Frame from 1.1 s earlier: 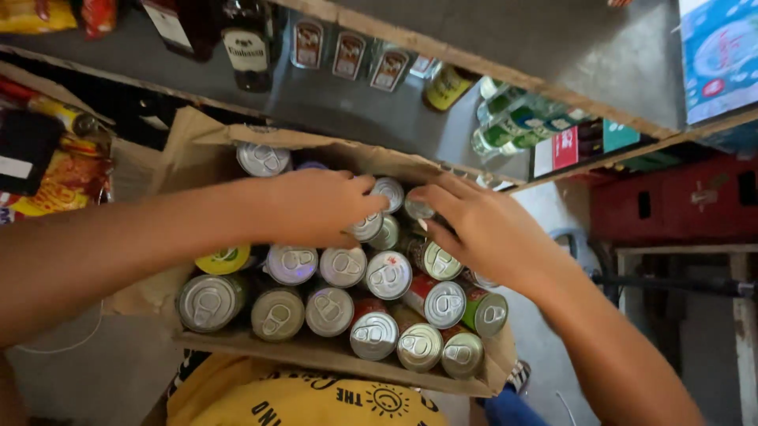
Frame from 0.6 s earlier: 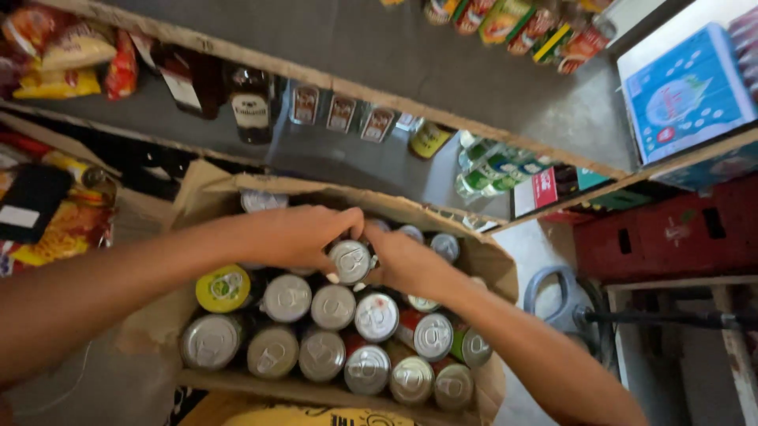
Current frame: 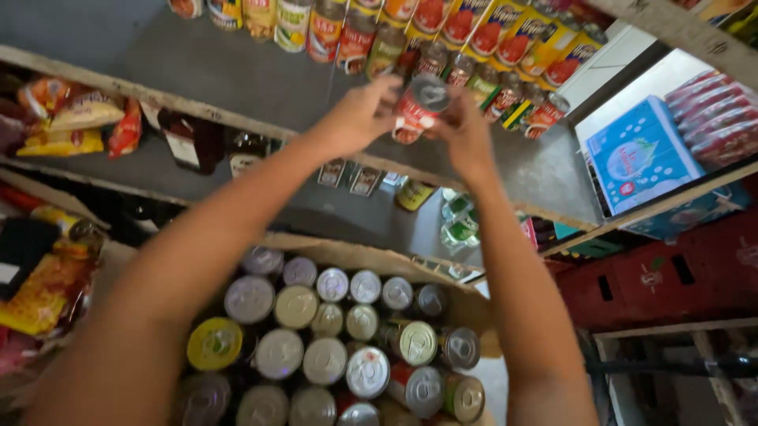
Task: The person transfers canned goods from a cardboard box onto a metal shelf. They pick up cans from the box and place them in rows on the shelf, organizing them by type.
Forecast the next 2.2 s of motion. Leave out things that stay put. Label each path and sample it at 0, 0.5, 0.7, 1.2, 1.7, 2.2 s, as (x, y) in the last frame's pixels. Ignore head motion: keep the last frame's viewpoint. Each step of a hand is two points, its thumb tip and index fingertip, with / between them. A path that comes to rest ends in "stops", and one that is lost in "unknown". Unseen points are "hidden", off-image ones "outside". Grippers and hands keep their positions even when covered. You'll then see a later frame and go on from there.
small red Uni Pak can: (419, 109) (405, 100) (406, 96) (408, 90) (408, 90) (408, 84)
left hand: (401, 121)/(402, 81) (390, 115)/(384, 99) (393, 120)/(393, 92) (380, 104)/(393, 64) (384, 103)/(394, 60) (395, 123)/(419, 104)
right hand: (429, 124)/(439, 95) (416, 110)/(427, 104) (401, 121)/(411, 121) (390, 129)/(397, 104) (394, 128)/(403, 108) (428, 122)/(446, 92)

